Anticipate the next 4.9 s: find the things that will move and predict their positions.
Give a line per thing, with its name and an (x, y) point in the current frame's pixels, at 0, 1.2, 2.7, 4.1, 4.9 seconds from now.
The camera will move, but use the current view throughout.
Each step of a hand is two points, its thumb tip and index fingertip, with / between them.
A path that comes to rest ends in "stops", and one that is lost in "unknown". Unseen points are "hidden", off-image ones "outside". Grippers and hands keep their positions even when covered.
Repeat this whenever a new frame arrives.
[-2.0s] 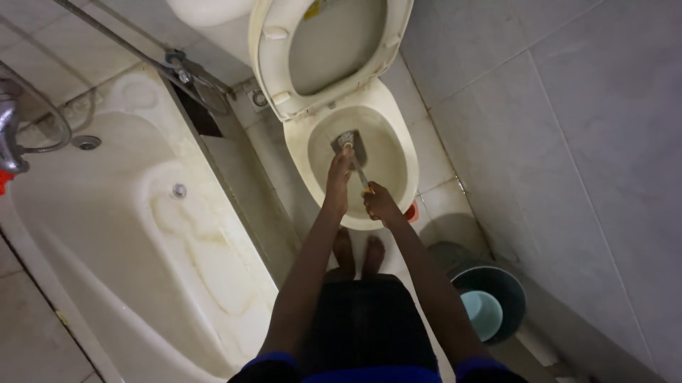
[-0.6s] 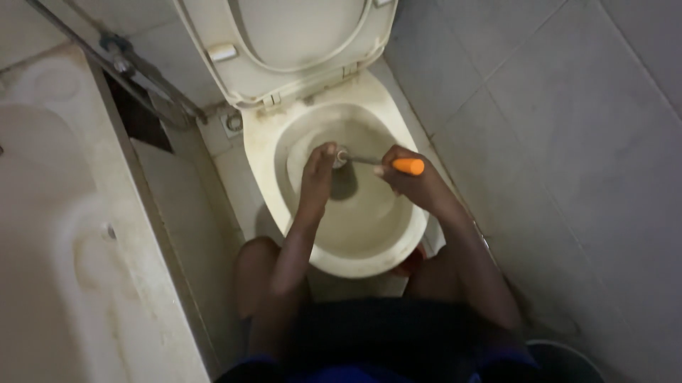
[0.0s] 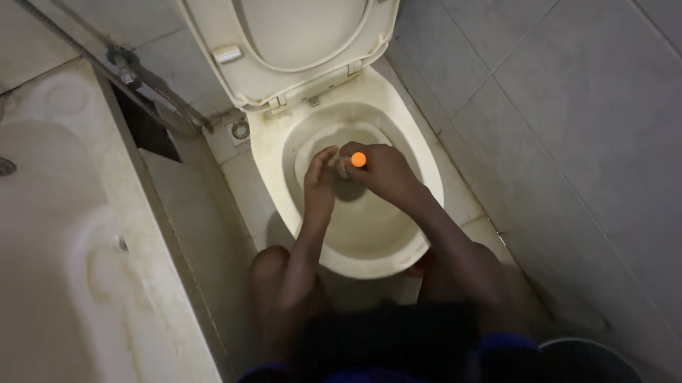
toilet brush with orange handle: (351, 163) (346, 129) (330, 114) (323, 121) (344, 122)
left hand: (333, 170)/(333, 149) (335, 136)/(340, 125) (331, 119)/(332, 111) (320, 122)/(315, 125) (344, 129)/(345, 124)
right hand: (346, 167)/(342, 155) (337, 120)/(340, 120) (324, 75)/(334, 101) (311, 83)/(318, 102) (354, 62)/(349, 91)

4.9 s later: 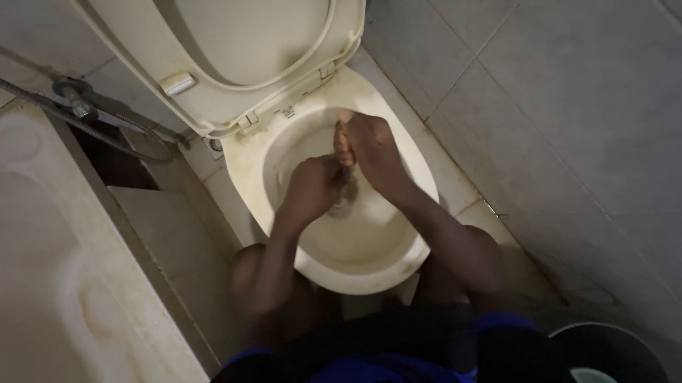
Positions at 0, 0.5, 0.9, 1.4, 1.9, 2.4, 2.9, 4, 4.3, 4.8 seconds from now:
toilet brush with orange handle: (345, 174) (359, 177) (354, 163) (344, 189) (344, 186) (344, 178) (356, 172) (345, 174) (351, 171) (339, 173)
left hand: (345, 176)/(345, 170) (366, 180)/(367, 174) (361, 167)/(356, 161) (348, 187)/(344, 181) (352, 191)/(341, 185) (353, 192)/(353, 187) (355, 178)/(349, 170) (334, 182)/(336, 168) (332, 183)/(326, 169) (326, 185)/(319, 176)
right hand: (348, 115)/(347, 147) (357, 134)/(372, 165) (357, 120)/(370, 151) (330, 150)/(349, 174) (339, 171)/(355, 188) (341, 163)/(332, 159) (331, 167)/(341, 161) (329, 157)/(320, 151) (333, 158)/(337, 148) (318, 161)/(324, 156)

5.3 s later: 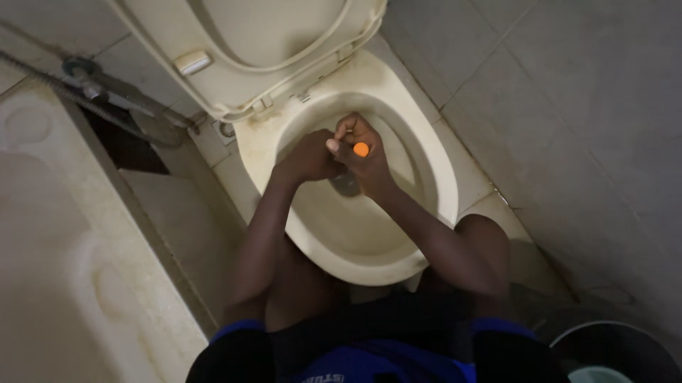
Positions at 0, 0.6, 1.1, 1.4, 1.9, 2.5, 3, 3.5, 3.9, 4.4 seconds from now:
right hand: (331, 144)/(342, 138) (327, 150)/(340, 143) (333, 146)/(351, 139) (324, 142)/(339, 136) (333, 150)/(353, 145) (335, 142)/(356, 139) (334, 145)/(352, 142) (335, 145)/(356, 140) (333, 146)/(352, 143) (328, 149)/(344, 143)

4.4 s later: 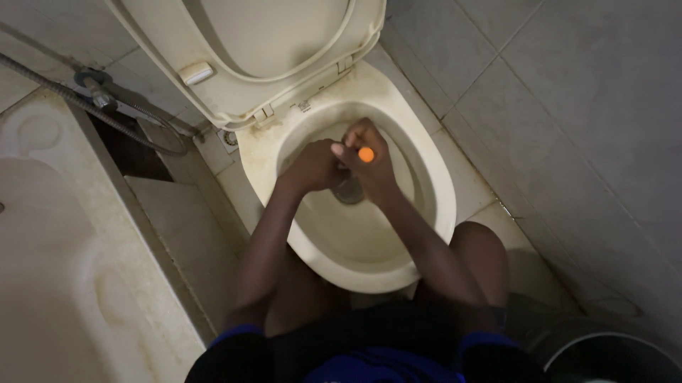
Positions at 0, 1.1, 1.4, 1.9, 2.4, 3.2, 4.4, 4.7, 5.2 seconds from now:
toilet brush with orange handle: (357, 166) (352, 178) (358, 183) (366, 180) (378, 170) (361, 162) (354, 164) (353, 159) (353, 169)
left hand: (348, 173)/(343, 164) (337, 166)/(334, 164) (332, 164)/(328, 158) (325, 166)/(325, 156) (377, 178)/(377, 170) (356, 166)/(364, 156) (342, 169)/(353, 157) (341, 169)/(350, 159) (343, 171)/(349, 167)
right hand: (336, 149)/(352, 144) (372, 184)/(377, 185) (377, 190)/(375, 190) (399, 188)/(393, 188) (383, 168)/(379, 170) (370, 122)/(376, 151) (362, 120)/(371, 151) (373, 114)/(375, 148) (366, 127)/(363, 157)

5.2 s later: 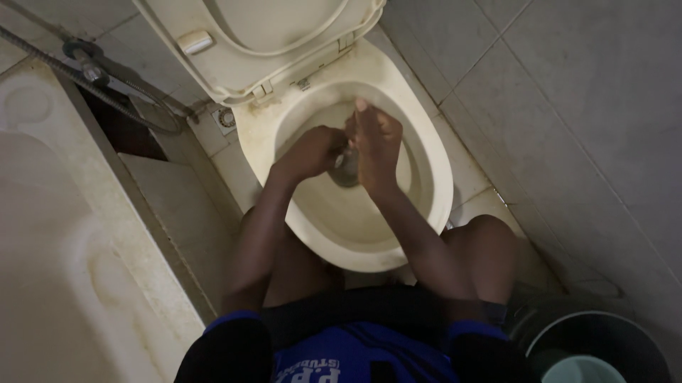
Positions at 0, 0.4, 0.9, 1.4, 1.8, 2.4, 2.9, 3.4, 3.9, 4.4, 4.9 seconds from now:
toilet brush with orange handle: (350, 149) (349, 132) (348, 137) (350, 149) (359, 127) (354, 128) (354, 126) (354, 136) (356, 126) (353, 122) (355, 133)
left hand: (339, 152)/(345, 149) (338, 143)/(354, 128) (334, 148)/(348, 134) (340, 154)/(345, 146) (358, 134)/(368, 121) (349, 134)/(358, 123) (353, 129)/(361, 116) (353, 138)/(360, 123) (357, 124)/(361, 113) (356, 122)/(360, 109) (353, 136)/(355, 128)
right hand: (364, 103)/(360, 135) (379, 77)/(371, 114) (373, 86)/(366, 126) (355, 106)/(358, 136) (361, 76)/(382, 115) (341, 71)/(365, 107) (352, 68)/(371, 102) (347, 77)/(364, 108) (350, 63)/(369, 99) (350, 54)/(369, 93) (341, 87)/(368, 113)

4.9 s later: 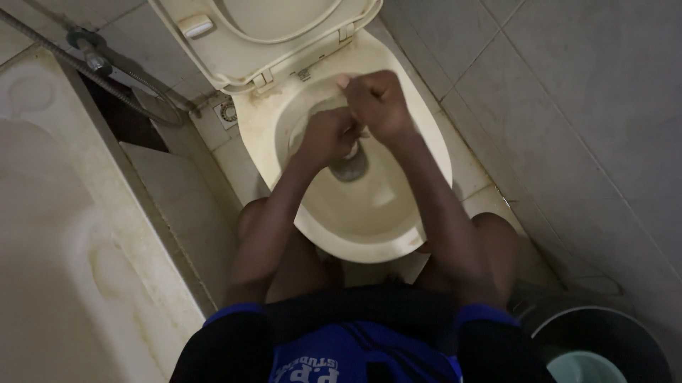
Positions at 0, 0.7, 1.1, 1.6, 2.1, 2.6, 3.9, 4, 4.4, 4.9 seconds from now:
toilet brush with orange handle: (357, 131) (358, 133) (366, 129) (358, 153) (358, 153) (369, 144) (355, 153) (356, 141) (349, 149) (351, 153)
left hand: (354, 134)/(356, 126) (361, 130)/(363, 122) (374, 131)/(374, 119) (355, 152)/(357, 146) (358, 158)/(355, 153) (368, 149)/(365, 147) (354, 153)/(359, 149) (346, 148)/(352, 145) (338, 155)/(347, 148) (352, 151)/(358, 152)
right hand: (346, 84)/(371, 111) (348, 76)/(375, 108) (361, 73)/(384, 109) (346, 107)/(370, 133) (350, 117)/(371, 141) (364, 103)/(385, 130) (350, 107)/(366, 130) (358, 80)/(378, 114) (352, 97)/(361, 123) (353, 92)/(367, 120)

